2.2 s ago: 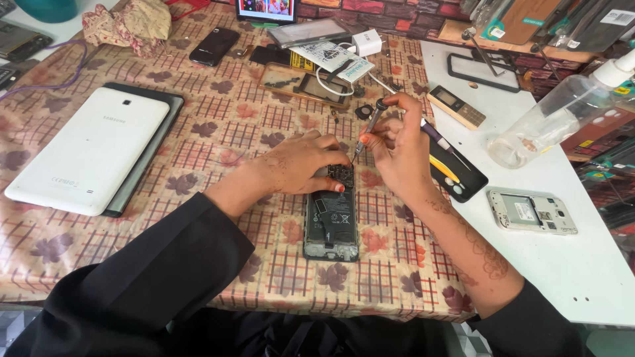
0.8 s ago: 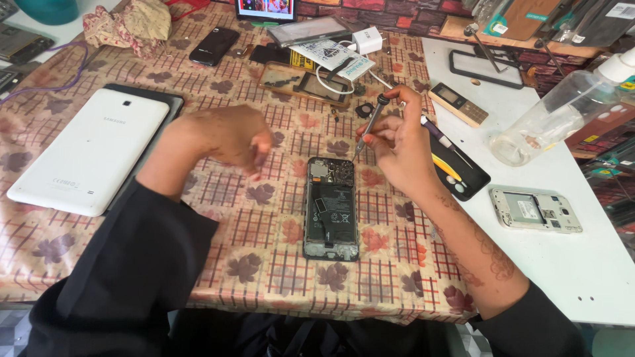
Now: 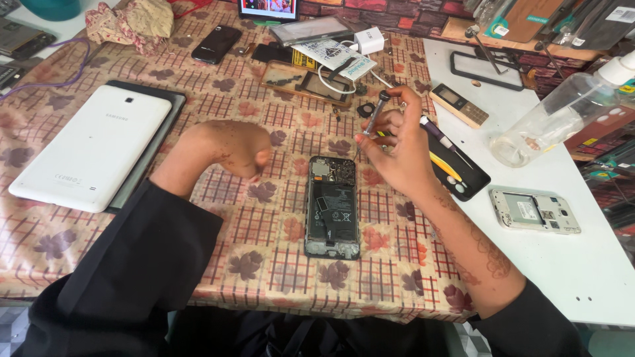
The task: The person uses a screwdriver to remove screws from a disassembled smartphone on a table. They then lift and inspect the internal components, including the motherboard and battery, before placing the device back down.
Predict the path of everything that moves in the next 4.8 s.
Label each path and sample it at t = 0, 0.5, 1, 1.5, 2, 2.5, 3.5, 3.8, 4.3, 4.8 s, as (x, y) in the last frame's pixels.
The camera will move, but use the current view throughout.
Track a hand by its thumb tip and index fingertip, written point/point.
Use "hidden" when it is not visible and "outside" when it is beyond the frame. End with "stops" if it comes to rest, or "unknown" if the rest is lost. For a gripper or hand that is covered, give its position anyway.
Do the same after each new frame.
silver precision screwdriver: (374, 118) (362, 126) (368, 125) (364, 129) (377, 121) (342, 166) (340, 169) (339, 169) (346, 160) (357, 140)
left hand: (249, 177)/(247, 171) (279, 162)/(282, 162) (293, 177)/(298, 169) (289, 176)/(292, 167) (290, 174)/(294, 167) (292, 176)/(293, 166) (295, 176)/(292, 163) (293, 177)/(292, 164) (293, 172)/(295, 161) (311, 183)/(307, 156)
right hand: (361, 136)/(392, 93) (364, 133)/(379, 97) (362, 135)/(387, 95) (358, 141)/(376, 101) (371, 130)/(403, 94) (334, 169)/(346, 163) (331, 174)/(341, 167) (330, 175)/(342, 167) (334, 168)/(345, 156) (348, 146)/(361, 129)

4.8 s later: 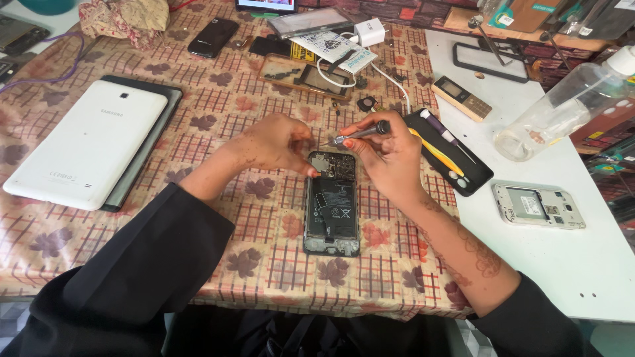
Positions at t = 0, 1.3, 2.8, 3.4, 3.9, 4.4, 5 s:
silver precision screwdriver: (357, 134) (372, 140) (371, 142) (368, 137) (364, 140) (364, 143) (384, 119)
left hand: (311, 178)/(308, 151) (317, 237)/(335, 160) (316, 236)/(335, 156) (316, 237)/(334, 157) (344, 186)/(349, 174) (344, 186)/(348, 176) (352, 174)/(347, 171)
right hand: (349, 140)/(362, 123) (369, 155)/(375, 110) (373, 147)/(397, 128) (356, 152)/(381, 106) (369, 145)/(378, 112) (359, 160)/(381, 112) (380, 124)/(415, 86)

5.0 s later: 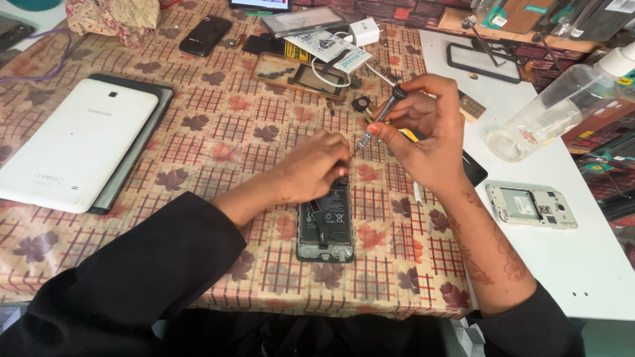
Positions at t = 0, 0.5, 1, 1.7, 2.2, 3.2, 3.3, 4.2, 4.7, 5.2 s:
silver precision screwdriver: (378, 119) (364, 116) (355, 123) (350, 127) (351, 130) (351, 128) (351, 127) (362, 124) (347, 131) (345, 134)
left hand: (346, 174)/(341, 171) (316, 144)/(319, 139) (298, 139)/(305, 132) (291, 139)/(300, 134) (304, 152)/(305, 144) (303, 153)/(308, 146) stops
right hand: (374, 124)/(408, 86) (365, 116)/(403, 95) (356, 126)/(380, 105) (350, 130)/(372, 108) (350, 130)/(369, 107) (351, 131)/(369, 105) (351, 130)/(370, 105) (371, 123)/(392, 98) (350, 131)/(373, 109) (349, 131)/(371, 111)

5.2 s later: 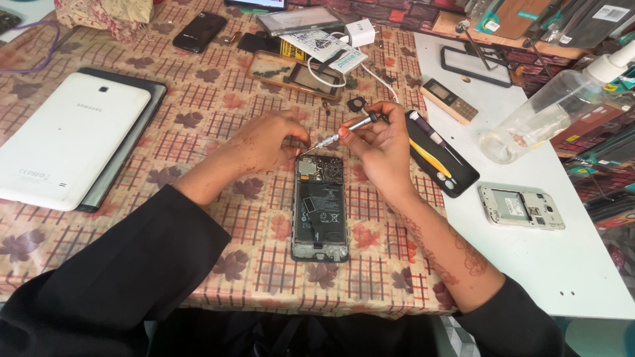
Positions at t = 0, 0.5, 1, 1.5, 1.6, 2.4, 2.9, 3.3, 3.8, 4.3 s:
silver precision screwdriver: (341, 134) (342, 133) (340, 134) (333, 137) (332, 139) (291, 126) (314, 124) stops
left hand: (297, 155)/(306, 144) (297, 155)/(305, 144) (297, 156)/(305, 145) (296, 155)/(306, 144) (296, 155)/(306, 145) (288, 153)/(288, 141) (294, 155)/(302, 139) stops
right hand: (345, 131)/(367, 111) (345, 132)/(369, 112) (342, 133)/(365, 110) (334, 140)/(348, 111) (331, 142)/(341, 113) (283, 141)/(290, 98) (305, 145)/(324, 92) (307, 141)/(328, 91) (312, 144)/(333, 95) (316, 134)/(337, 87)

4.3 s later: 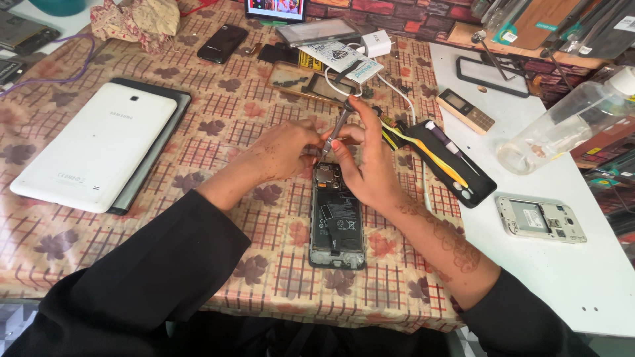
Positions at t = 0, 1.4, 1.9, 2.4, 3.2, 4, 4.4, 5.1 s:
silver precision screwdriver: (335, 131) (338, 136) (324, 146) (330, 139) (332, 137) (330, 138) (336, 136) (329, 152)
left hand: (311, 165)/(318, 151) (313, 164)/(320, 153) (309, 166)/(323, 149) (313, 164)/(314, 159) (315, 165)/(317, 154) (307, 164)/(315, 159) (280, 183)/(287, 171) (287, 178)/(286, 165)
right hand: (333, 143)/(355, 98) (338, 138)/(362, 105) (323, 156)/(337, 123) (326, 148)/(342, 115) (323, 145)/(343, 109) (324, 150)/(345, 116) (327, 151)/(356, 113) (321, 161)/(355, 137)

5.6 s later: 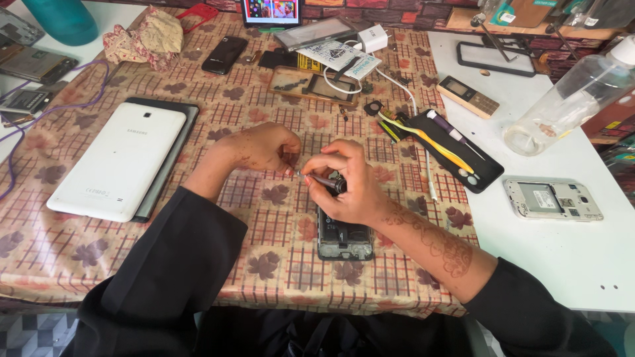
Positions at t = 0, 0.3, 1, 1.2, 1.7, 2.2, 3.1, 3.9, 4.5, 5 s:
silver precision screwdriver: (319, 179) (320, 183) (335, 152) (371, 134) (389, 141) (385, 143) (386, 142) (381, 139) stops
left hand: (288, 177)/(288, 164) (288, 176)/(289, 163) (288, 176)/(290, 165) (315, 150)/(316, 148) (337, 193)/(349, 187) stops
right hand: (310, 178)/(327, 150) (309, 186)/(323, 153) (330, 153)/(352, 113) (367, 134)/(379, 96) (389, 143)/(386, 111) (384, 146)/(382, 111) (384, 145)/(382, 111) (376, 138)/(384, 109) stops

